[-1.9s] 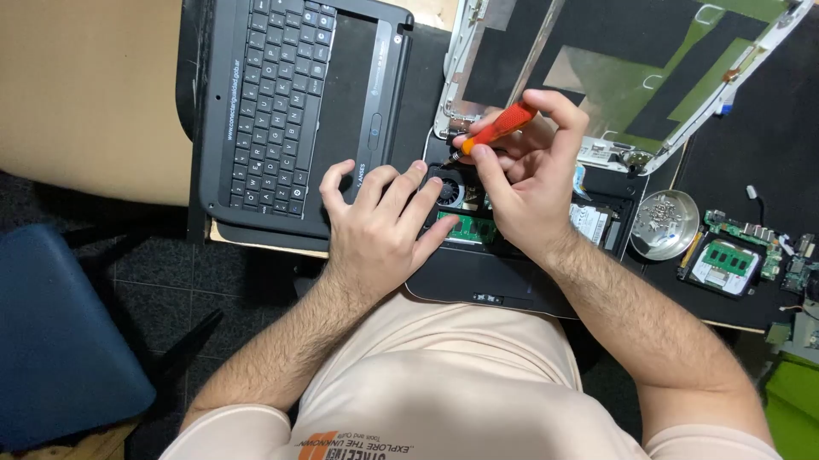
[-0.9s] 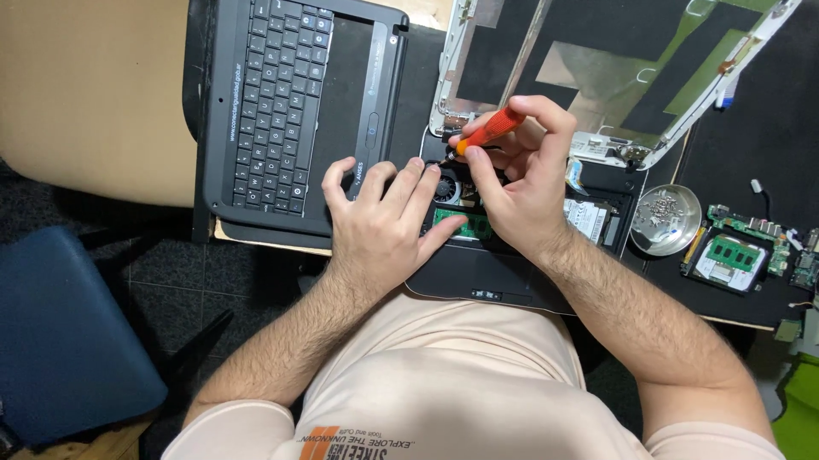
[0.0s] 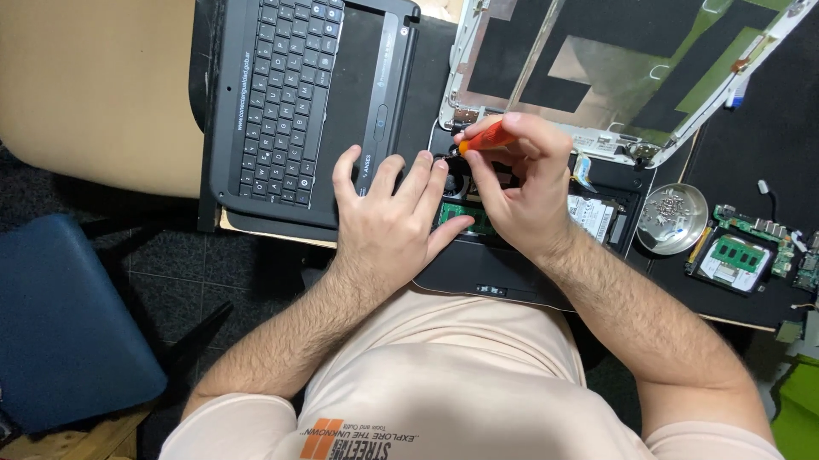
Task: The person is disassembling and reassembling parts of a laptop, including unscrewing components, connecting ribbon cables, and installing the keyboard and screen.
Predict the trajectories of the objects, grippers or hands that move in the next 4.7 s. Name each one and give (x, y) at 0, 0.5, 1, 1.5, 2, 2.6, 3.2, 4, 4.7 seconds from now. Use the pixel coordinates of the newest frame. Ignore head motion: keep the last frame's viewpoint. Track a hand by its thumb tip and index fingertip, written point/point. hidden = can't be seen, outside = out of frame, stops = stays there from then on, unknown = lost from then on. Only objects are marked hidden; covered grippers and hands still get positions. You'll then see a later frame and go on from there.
orange-handled screwdriver: (484, 138) (456, 154) (455, 150) (456, 158) (443, 166) (597, 275) (782, 139) (750, 139) (750, 139)
round metal dish of screws: (672, 218) (672, 218) (672, 218) (672, 218) (672, 218) (672, 218) (672, 218) (681, 209) (717, 184)
left hand: (472, 213)/(439, 164) (469, 236)/(432, 178) (467, 244)/(428, 183) (467, 241)/(427, 181) (466, 240)/(433, 178) (456, 236)/(434, 185) (458, 225)/(432, 187) (426, 198)/(435, 189) (418, 197)/(441, 165)
right hand: (471, 153)/(506, 125) (453, 154)/(467, 149) (458, 149)/(458, 134) (450, 157)/(470, 153) (438, 171)/(434, 173) (572, 281)/(619, 249) (763, 153)/(818, 129) (650, 248)/(683, 180) (614, 250)/(629, 238)

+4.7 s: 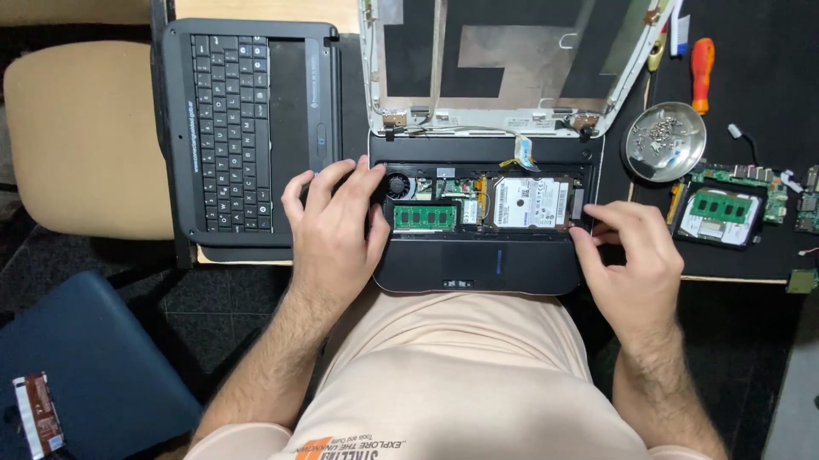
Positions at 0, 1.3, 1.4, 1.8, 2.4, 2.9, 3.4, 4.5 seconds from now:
orange-handled screwdriver: (701, 79) (730, 124) (636, 177) (547, 199) (523, 201) (519, 197) (519, 199) (542, 193)
left hand: (370, 204)/(380, 170) (475, 242)/(460, 208) (492, 250)/(472, 204) (493, 252)/(476, 199) (494, 253)/(474, 200) (493, 250)/(470, 202) (493, 250)/(472, 200) (495, 254)/(484, 193)
right hand: (579, 223)/(590, 209) (737, 128)/(760, 99) (641, 185)/(667, 153) (508, 203)/(554, 179) (520, 202)/(502, 197) (505, 197)/(502, 194) (508, 201)/(503, 198) (511, 193)/(505, 186)

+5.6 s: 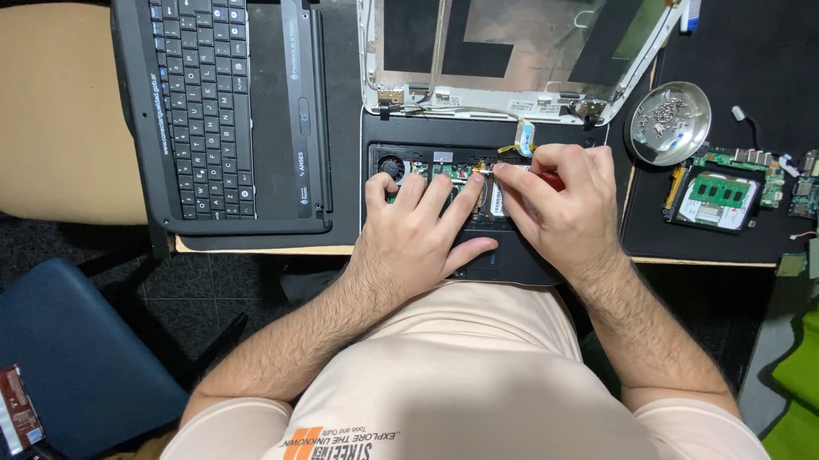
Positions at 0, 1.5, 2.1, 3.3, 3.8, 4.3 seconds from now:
orange-handled screwdriver: (531, 174) (530, 175) (647, 219) (625, 188) stops
left hand: (495, 241)/(478, 180) (490, 240)/(469, 196) (404, 227)/(373, 249) (376, 169)/(364, 154) (368, 179)/(369, 136) (362, 185)/(371, 136)
right hand: (507, 178)/(504, 171) (512, 169)/(508, 167) (640, 210)/(647, 199) (591, 227)/(599, 216) (565, 227)/(595, 192) (620, 249)/(618, 197)

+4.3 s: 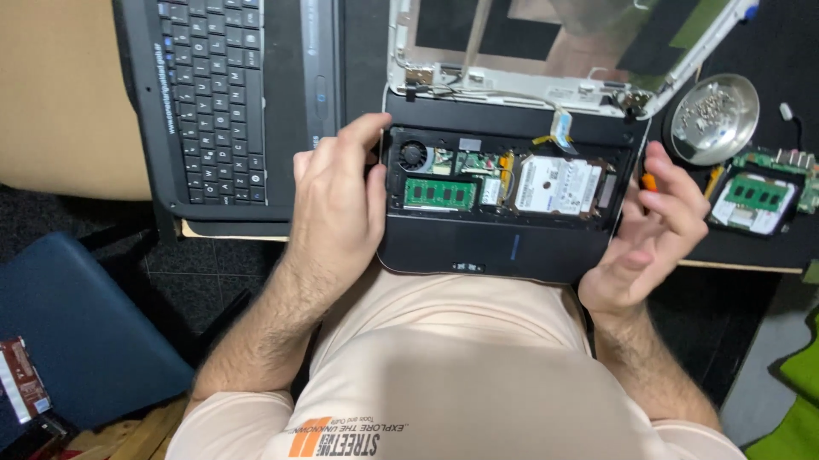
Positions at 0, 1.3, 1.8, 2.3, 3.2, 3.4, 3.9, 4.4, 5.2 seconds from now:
orange-handled screwdriver: (649, 183) (649, 183) (649, 198) (768, 183) (794, 139) (781, 139) outside (745, 187) (733, 201)
left hand: (372, 173)/(384, 122) (367, 173)/(382, 135) outside unknown
right hand: (649, 258)/(648, 200) (697, 330)/(697, 223) (631, 202)/(665, 185) (784, 184)/(813, 180) (753, 117)/outside (741, 117)/outside (774, 123)/outside (706, 179)/(793, 172) (682, 194)/(783, 188)

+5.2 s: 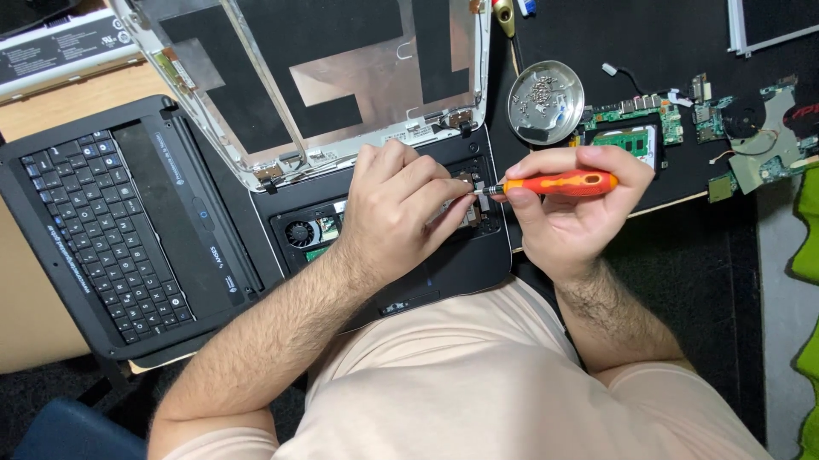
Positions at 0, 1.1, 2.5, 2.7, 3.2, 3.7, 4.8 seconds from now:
orange-handled screwdriver: (554, 184) (528, 170) (506, 167) stops
left hand: (475, 191)/(463, 187) (462, 182)/(456, 188) (465, 183)/(457, 186) (462, 183)/(455, 186) (458, 184)/(456, 185) (458, 187)/(456, 186) (457, 191)/(456, 187)
right hand: (515, 192)/(584, 161) (500, 170)/(556, 137) (487, 170)/(517, 156) stops

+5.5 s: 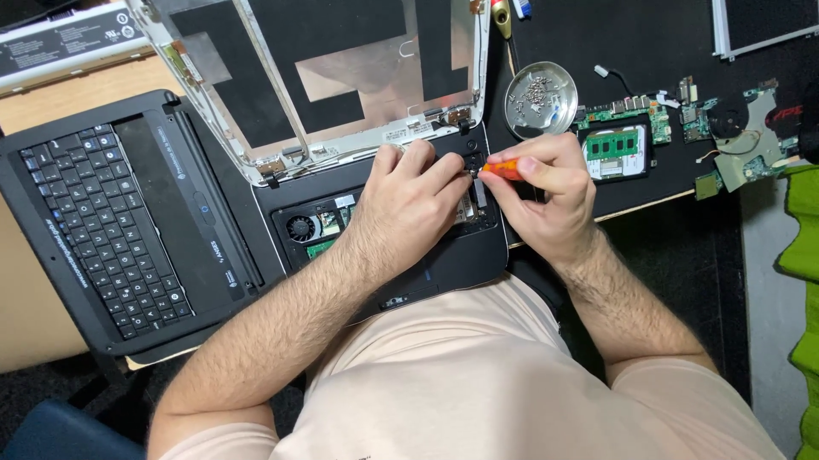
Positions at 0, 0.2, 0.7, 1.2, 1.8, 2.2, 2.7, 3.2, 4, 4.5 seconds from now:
orange-handled screwdriver: (503, 169) (495, 168) (522, 156) (603, 105) (600, 108) (555, 177) (544, 175) (534, 184) stops
left hand: (456, 187)/(457, 182) (455, 187)/(455, 182) (454, 189)/(455, 183) (467, 194)/(470, 202) (474, 206)/(459, 218) (474, 223)/(461, 219) (468, 218)/(462, 217) (476, 224)/(463, 221) (473, 226)/(466, 222) (478, 229)/(471, 223)
right hand: (487, 168)/(517, 160) (478, 168)/(502, 163) (503, 156)/(548, 139) (575, 114)/(643, 89) (572, 115)/(635, 94) (525, 184)/(599, 145) (518, 191)/(586, 143) (510, 196)/(572, 154) stops

